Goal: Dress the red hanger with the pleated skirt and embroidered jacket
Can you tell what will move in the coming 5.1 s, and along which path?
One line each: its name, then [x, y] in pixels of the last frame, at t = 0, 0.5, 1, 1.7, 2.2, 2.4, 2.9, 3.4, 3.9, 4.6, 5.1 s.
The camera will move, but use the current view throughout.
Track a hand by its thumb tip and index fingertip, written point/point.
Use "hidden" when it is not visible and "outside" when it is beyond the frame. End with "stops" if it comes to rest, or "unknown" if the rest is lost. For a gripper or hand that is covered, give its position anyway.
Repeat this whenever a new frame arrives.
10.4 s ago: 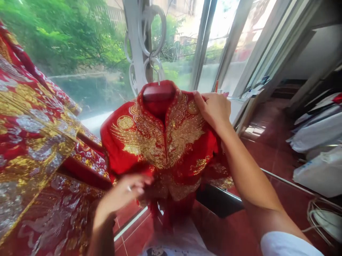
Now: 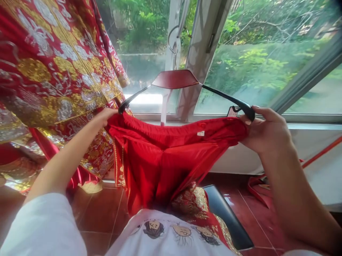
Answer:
red pleated skirt: [168, 160] [166, 152] [176, 147] [189, 140] [172, 142] [170, 136] [167, 137] [170, 140] [165, 140] [170, 139] [168, 139]
red hanger: [175, 79] hidden hidden [169, 78] [192, 78] [174, 79] stops

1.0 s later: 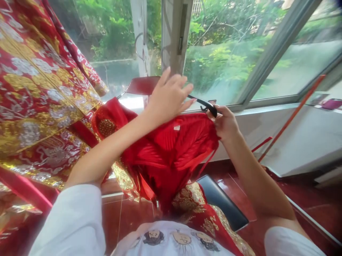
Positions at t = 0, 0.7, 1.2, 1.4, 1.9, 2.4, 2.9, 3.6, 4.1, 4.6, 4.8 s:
red pleated skirt: [164, 151] [175, 142] [159, 147] [156, 142] [152, 144] [156, 146] [152, 146] [157, 145] stops
red hanger: hidden [145, 85] [165, 85] [148, 87] stops
left hand: [190, 100]/[183, 103] [197, 89]/[187, 73] [159, 88]/[183, 75] [122, 76]/[123, 68] [115, 93]/[100, 106] [110, 99]/[104, 110] [110, 106]/[115, 106] [111, 110]/[116, 108] [111, 101]/[109, 114] unknown

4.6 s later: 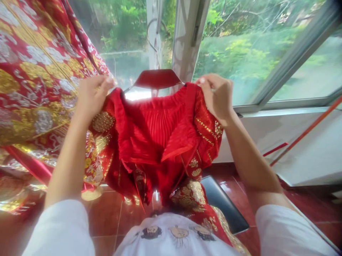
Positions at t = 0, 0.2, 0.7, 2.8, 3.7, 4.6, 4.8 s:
red pleated skirt: [159, 139] [160, 140] [165, 135] [165, 137] [164, 131] [166, 133] [166, 134]
right hand: [202, 83]/[198, 90] [207, 139]/[210, 136] [177, 162]/[178, 163] [160, 158]/[156, 163] [171, 157]/[172, 161] [164, 159]/[165, 163] [165, 159]/[166, 163]

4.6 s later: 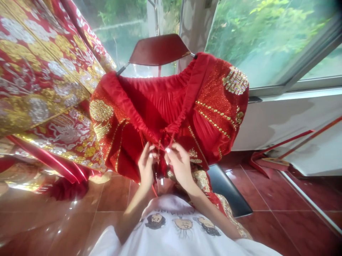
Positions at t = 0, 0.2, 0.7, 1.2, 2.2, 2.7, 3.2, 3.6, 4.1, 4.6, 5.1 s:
red pleated skirt: [168, 121] [169, 121] [168, 120] [168, 118] [166, 121] [165, 123] [166, 120] [166, 119] [166, 121] [165, 120] [161, 124]
left hand: [154, 154]/[151, 143] [165, 158]/[165, 156] [164, 150]/[167, 149] [164, 148]/[157, 155] [167, 156]/[168, 158] [168, 153]/[171, 154] [166, 154]/[170, 157] [166, 152]/[169, 158] [165, 143]/[167, 147] [143, 130]/[146, 131] [95, 102]/[99, 103]
right hand: [165, 149]/[167, 153] [167, 149]/[168, 153] [165, 153]/[168, 153] [174, 145]/[174, 144] [176, 140]/[178, 139] [177, 150]/[183, 141] [182, 142]/[188, 132] [185, 146]/[183, 137] [177, 148]/[175, 150] [194, 134]/[217, 150] [219, 89]/[240, 102]

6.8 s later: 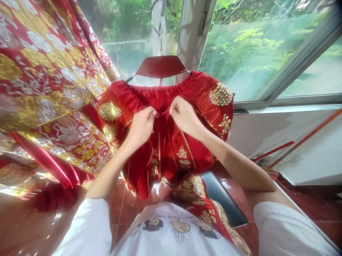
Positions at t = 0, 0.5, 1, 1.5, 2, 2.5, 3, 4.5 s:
left hand: [155, 113]/[157, 122] [137, 93]/[128, 95] [134, 100]/[135, 104] [163, 107]/[161, 110] [161, 110]/[161, 111] [151, 107]/[150, 110] [151, 99]/[145, 101] [160, 107]/[160, 106]
right hand: [175, 111]/[171, 111] [198, 85]/[196, 84] [173, 117]/[165, 98] [165, 100]/[161, 71] [168, 106]/[160, 82] [175, 101]/[171, 82] [176, 97]/[173, 88] [174, 101]/[168, 99]

